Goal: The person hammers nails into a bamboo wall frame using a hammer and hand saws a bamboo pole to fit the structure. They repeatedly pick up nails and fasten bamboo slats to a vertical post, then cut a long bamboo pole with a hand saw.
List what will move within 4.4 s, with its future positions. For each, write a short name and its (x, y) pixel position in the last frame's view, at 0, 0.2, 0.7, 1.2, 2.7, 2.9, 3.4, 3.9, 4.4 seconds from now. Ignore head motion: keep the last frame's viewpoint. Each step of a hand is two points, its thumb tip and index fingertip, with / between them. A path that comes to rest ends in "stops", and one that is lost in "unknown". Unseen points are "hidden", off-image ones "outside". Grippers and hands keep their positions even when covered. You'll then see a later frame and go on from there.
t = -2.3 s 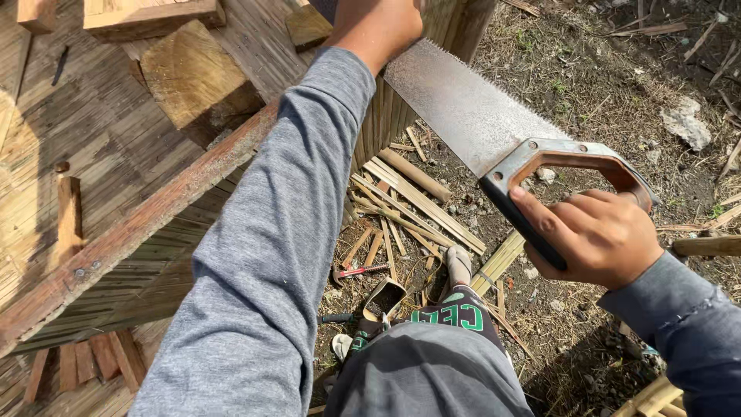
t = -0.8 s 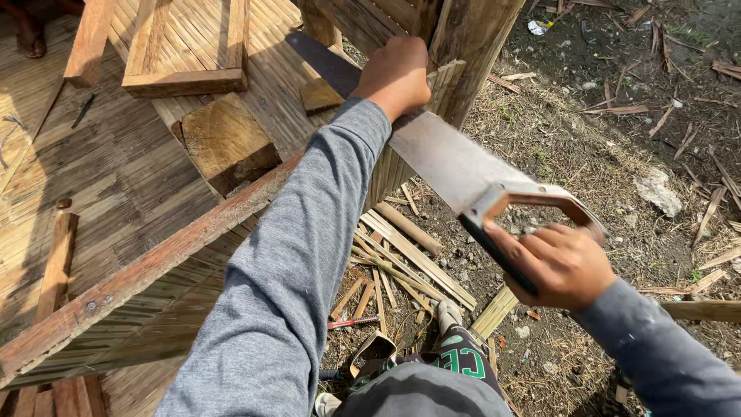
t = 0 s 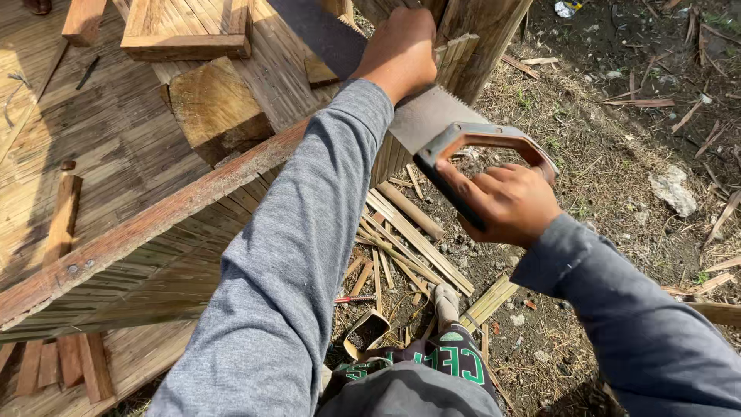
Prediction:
hand saw with orange and black handle: (423, 116) (458, 153) (466, 179) (501, 187) (494, 176) (486, 192) (367, 137) (336, 110) (331, 118)
left hand: (431, 51)/(429, 36) (414, 47)/(412, 35) (440, 68)/(423, 47) (426, 78)/(430, 63) (423, 79)/(424, 66) (450, 65)/(449, 53) (412, 98)/(407, 99) (387, 76)/(384, 81) (388, 85)/(385, 88)
right hand: (478, 203)/(458, 162) (494, 226)/(466, 182) (531, 278)/(511, 233) (550, 267)/(526, 227) (562, 280)/(547, 234) (556, 289)/(535, 246) (441, 215)/(398, 179) (426, 192)/(393, 154) (428, 190)/(387, 154)

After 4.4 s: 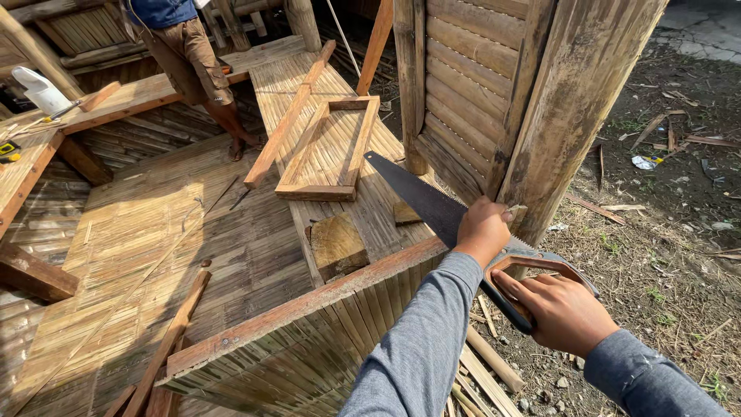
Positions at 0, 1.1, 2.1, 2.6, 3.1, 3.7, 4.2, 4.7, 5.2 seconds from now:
hand saw with orange and black handle: (457, 226) (459, 220) (461, 226) (468, 225) (556, 297) (562, 269) (593, 302) (613, 363) (633, 353)
left hand: (509, 215)/(505, 216) (510, 212)/(509, 208) (507, 213)/(505, 213) (511, 213)/(507, 214) (542, 221)/(536, 203) (611, 364)/(631, 362) (620, 379)/(645, 379) (577, 320)/(585, 308) outside
right hand: (522, 310)/(494, 267) (514, 305)/(492, 260) (513, 308)/(491, 262) (517, 305)/(495, 259) (588, 392)/(573, 328) (578, 416)/(587, 377) outside/(602, 408) outside outside

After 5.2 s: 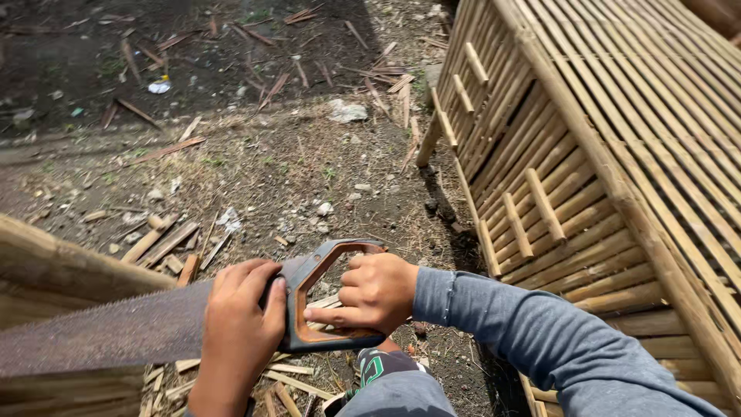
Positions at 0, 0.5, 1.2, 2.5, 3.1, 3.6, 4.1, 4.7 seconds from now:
hand saw with orange and black handle: (191, 322) (208, 293) (204, 328) (206, 323) (172, 334) (155, 338) (149, 330) (158, 328)
left hand: (278, 283)/(273, 268) (195, 300)/(191, 291) (176, 285)/(161, 285) (175, 287)/(168, 297) (175, 280)/(158, 287) (167, 276)/(162, 278) (161, 272)/(150, 280) (149, 278)/(143, 287)
right hand: (341, 329)/(310, 315) (313, 309)/(276, 292) (312, 322)/(275, 314) (302, 327)/(263, 314) (284, 329)/(245, 320) (263, 324)/(230, 315) (258, 318)/(223, 310) (273, 310)/(238, 305)

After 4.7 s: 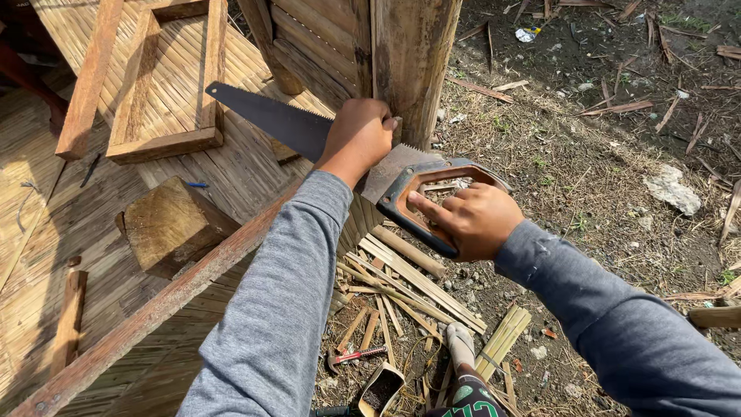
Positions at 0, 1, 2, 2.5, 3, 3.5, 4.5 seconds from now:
hand saw with orange and black handle: (370, 164) (385, 165) (334, 179) (356, 170) (425, 213) (468, 393) outside
left hand: (395, 125)/(385, 128) (404, 125)/(399, 121) (395, 145)/(390, 150) (408, 140)/(400, 144) (372, 171)/(374, 172) (350, 376)/(345, 362) outside
right hand: (445, 228)/(427, 200) (452, 229)/(432, 196) (434, 231)/(408, 202) (453, 226)/(429, 199) (517, 280)/(491, 248) outside/(464, 387) outside

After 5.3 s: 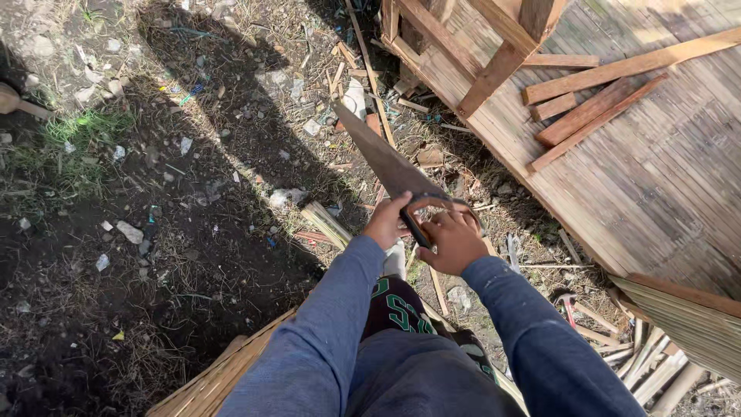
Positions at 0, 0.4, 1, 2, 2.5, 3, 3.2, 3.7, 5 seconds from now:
hand saw with orange and black handle: (396, 171) (363, 108) stops
claw hammer with red handle: (570, 310) (570, 310) (570, 310) (570, 310) (562, 252) (526, 220) (482, 172) hidden (432, 147)
machete with blue handle: (513, 253) (513, 253) (513, 253) (513, 253) (526, 230) (444, 169) (440, 157) hidden (405, 155)
plastic container of nails: outside outside outside (572, 313) hidden hidden hidden (567, 329) (492, 144)
left hand: (403, 198)/(407, 207) (418, 190)/(420, 195) (520, 238)/(518, 239) (499, 251)/(509, 247) (508, 246)/(509, 244) (435, 173)/(440, 174) (432, 155)/(440, 152) (516, 175)/(528, 175) (490, 110)/(507, 90)
right hand: (420, 253)/(429, 232) (429, 211)/(439, 189) (513, 328)/(520, 332) (536, 289)/(543, 287) (557, 260)/(564, 254) (531, 234)/(534, 233) (485, 192)/(496, 185) (534, 321)/(536, 327) (470, 160)/(469, 151)

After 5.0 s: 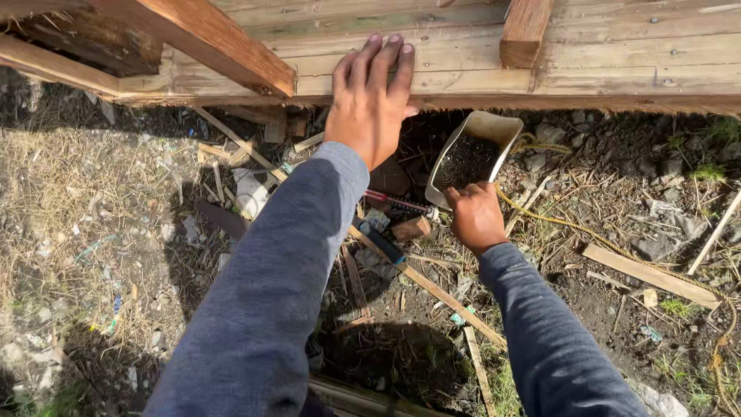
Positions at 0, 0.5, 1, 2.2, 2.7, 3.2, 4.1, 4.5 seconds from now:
plastic container of nails: (472, 160) (459, 152) (378, 229) (317, 194) stops
tied bundle of bamboo slats: (376, 402) (376, 402) (376, 402) (360, 291) (327, 270) (278, 243) (271, 245) (256, 208)
left hand: (419, 96)/(414, 30) (410, 88)/(411, 44) (312, 167)/(314, 147) (262, 257)/(277, 236) (215, 229)/(229, 207) (267, 245)/(276, 225) (259, 259)/(276, 228) (201, 213)/(219, 184)
right hand: (465, 194)/(453, 180) (453, 194)/(445, 185) (353, 227)/(351, 228) (290, 265)/(298, 241) (374, 297)/(379, 269) (290, 262)/(301, 241) (305, 261)/(311, 258) (251, 226)/(262, 220)

